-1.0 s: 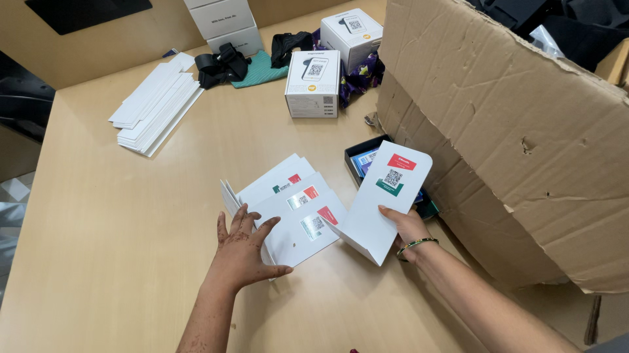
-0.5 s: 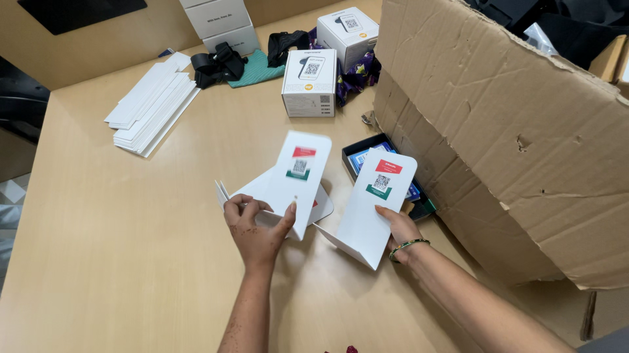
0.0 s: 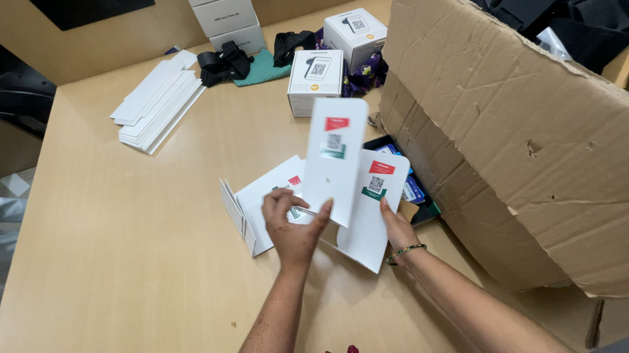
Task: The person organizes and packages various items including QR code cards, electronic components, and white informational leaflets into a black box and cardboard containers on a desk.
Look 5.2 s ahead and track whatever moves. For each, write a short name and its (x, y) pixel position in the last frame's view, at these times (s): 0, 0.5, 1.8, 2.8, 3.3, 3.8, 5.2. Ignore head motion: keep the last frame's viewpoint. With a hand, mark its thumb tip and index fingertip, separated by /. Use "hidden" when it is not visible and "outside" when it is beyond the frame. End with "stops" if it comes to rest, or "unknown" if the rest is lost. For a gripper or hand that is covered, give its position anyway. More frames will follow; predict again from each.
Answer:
white QR code stand: (374, 209) (366, 197) hidden hidden hidden hidden hidden
white QR code stand: (332, 162) (379, 207) hidden hidden hidden hidden hidden
white QR code stand: (293, 214) (293, 214) (367, 210) (359, 218) (363, 220) (359, 219) hidden
stack of white QR code stands: (258, 199) (258, 199) (258, 199) (275, 201) (277, 207) (280, 170) (327, 186)
left hand: (331, 205)/(305, 211) (299, 256)/(294, 218) (362, 259)/(376, 255) (255, 233)/(243, 194) (246, 248)/(258, 219) (257, 211)/(250, 205) (321, 216)/(319, 194)
right hand: (385, 200)/(373, 205) (378, 207)/(374, 209) (398, 195)/(368, 196) (367, 216)/(365, 209) (375, 211)/(369, 206) (377, 207)/(368, 205) (371, 161)/(372, 154)

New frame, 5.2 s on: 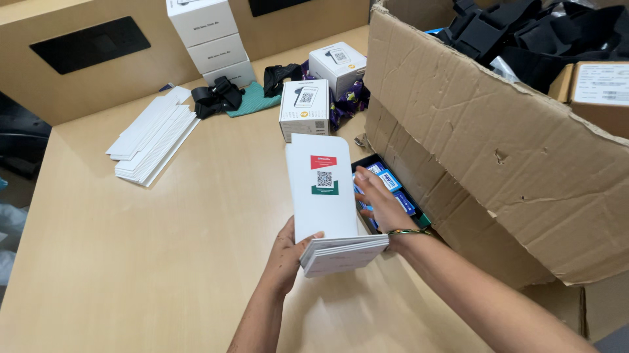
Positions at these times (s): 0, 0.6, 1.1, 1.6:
stack of white QR code stands: (324, 201) (456, 1) outside outside
left hand: (320, 232)/(315, 212) (501, 42)/(442, 13) (502, 13)/outside outside
right hand: (361, 176)/(361, 170) (511, 52)/outside outside outside

